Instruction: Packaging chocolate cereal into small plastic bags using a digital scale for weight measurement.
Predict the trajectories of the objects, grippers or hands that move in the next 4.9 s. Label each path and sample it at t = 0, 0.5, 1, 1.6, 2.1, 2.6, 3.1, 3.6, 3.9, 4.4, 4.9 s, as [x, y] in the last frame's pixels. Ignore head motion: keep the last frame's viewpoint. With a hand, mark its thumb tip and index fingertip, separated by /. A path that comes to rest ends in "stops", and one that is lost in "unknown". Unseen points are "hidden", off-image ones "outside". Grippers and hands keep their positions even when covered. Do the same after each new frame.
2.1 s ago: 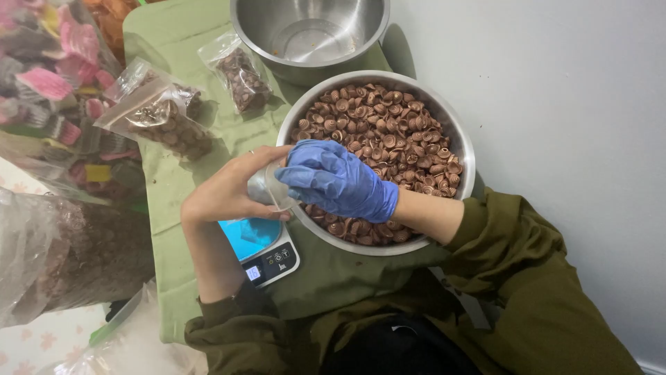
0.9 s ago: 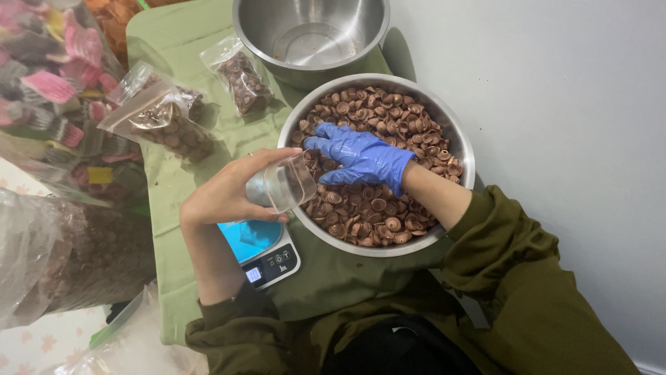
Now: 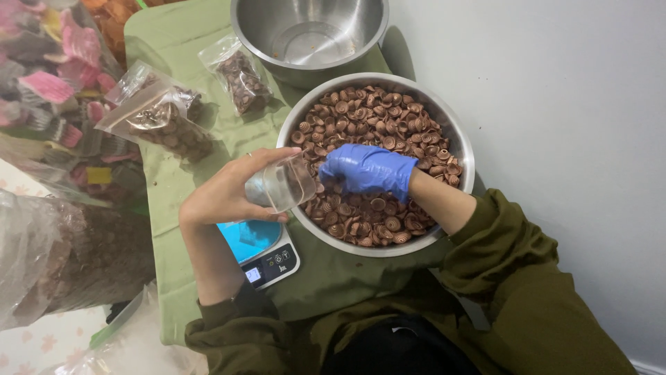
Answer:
handful of chocolate cereal shells: hidden [315, 146] [319, 141] [313, 155] [311, 153] [309, 155] [309, 158] [307, 162] [305, 163] hidden hidden
left hand: [290, 224]/[300, 148] [291, 220]/[297, 143] [291, 211]/[294, 137] stops
right hand: [338, 190]/[329, 184] [315, 134]/[297, 125] [301, 153]/[298, 124] [301, 170]/[292, 133] [311, 167]/[295, 126] [316, 164]/[296, 126] [322, 159]/[293, 119] [320, 161]/[293, 124] [317, 160]/[293, 126] [306, 160]/[294, 127] [316, 133]/[305, 118]

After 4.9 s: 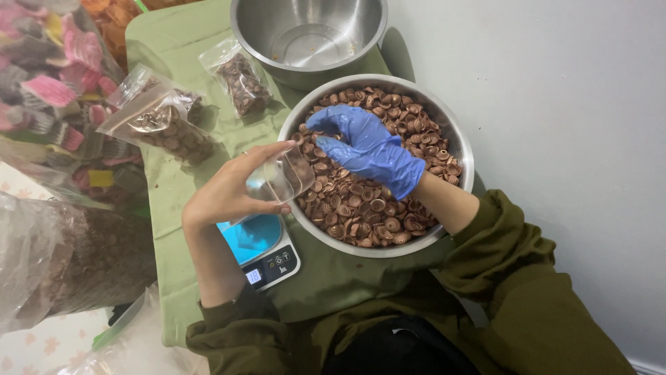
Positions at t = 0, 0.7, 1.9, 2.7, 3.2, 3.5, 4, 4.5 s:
right hand: [315, 134]/[304, 119] [332, 159]/[331, 125] [351, 205]/[337, 179] [351, 203]/[336, 183] [350, 202]/[335, 186] [344, 201]/[334, 190] [341, 200]/[335, 187] [320, 152]/[305, 143]

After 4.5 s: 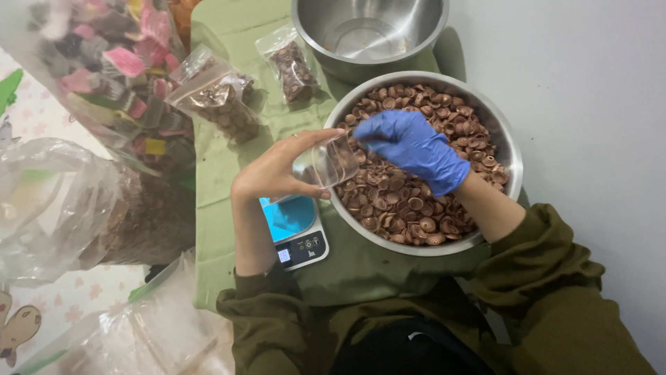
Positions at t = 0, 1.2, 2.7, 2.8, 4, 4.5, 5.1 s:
right hand: [365, 142]/[352, 131] [351, 151]/[361, 154] [376, 191]/[362, 160] [377, 190]/[364, 161] [364, 172]/[329, 150] [350, 157]/[324, 142] [376, 216]/[349, 171]

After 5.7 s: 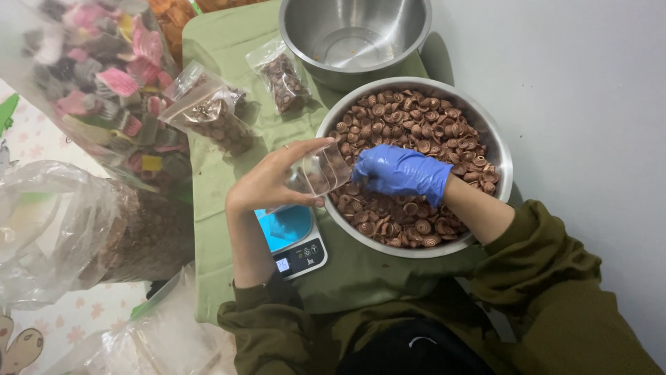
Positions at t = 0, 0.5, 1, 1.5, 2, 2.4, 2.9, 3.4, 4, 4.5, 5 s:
right hand: [365, 187]/[360, 178] [346, 149]/[337, 135] [340, 159]/[332, 156] [338, 169]/[326, 163] [344, 168]/[323, 165] [336, 173]/[318, 169] [334, 183]/[314, 169] [338, 162]/[323, 147] [346, 181]/[343, 163] [347, 196]/[345, 173] [354, 192]/[354, 172]

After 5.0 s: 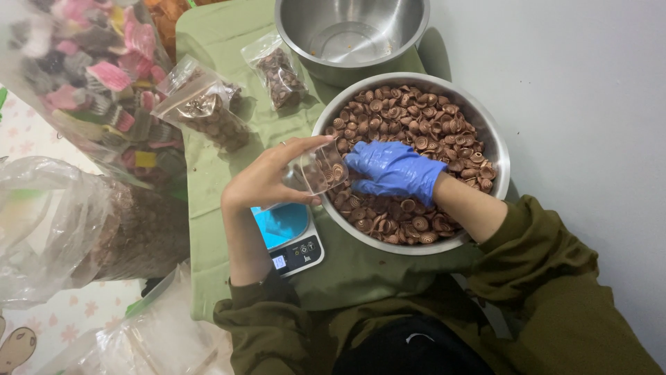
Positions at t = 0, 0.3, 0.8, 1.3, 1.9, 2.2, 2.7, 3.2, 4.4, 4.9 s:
right hand: [352, 188]/[352, 167] [367, 144]/[369, 127] [385, 137]/[383, 111] [368, 151]/[364, 130] [363, 149]/[358, 142] [333, 157]/[341, 162] [366, 136]/[354, 119] [374, 153]/[365, 114] [370, 166]/[365, 152] [376, 176]/[363, 165]

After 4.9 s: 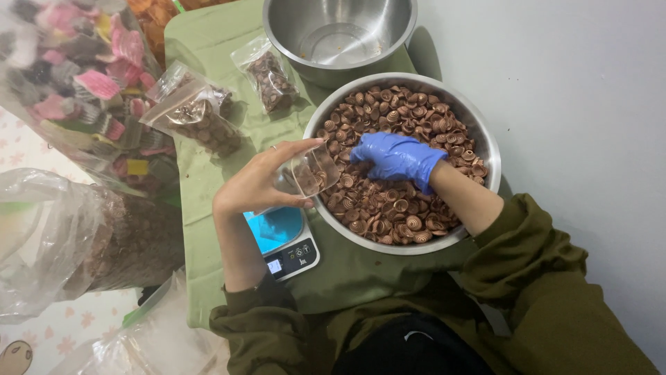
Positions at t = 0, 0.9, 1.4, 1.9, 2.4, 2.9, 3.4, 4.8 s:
right hand: [368, 175]/[355, 166] [332, 152]/[324, 138] [331, 169]/[321, 152] [325, 173]/[315, 152] [322, 176]/[313, 154] [321, 172]/[313, 158] [324, 180]/[313, 163] [328, 164]/[316, 159]

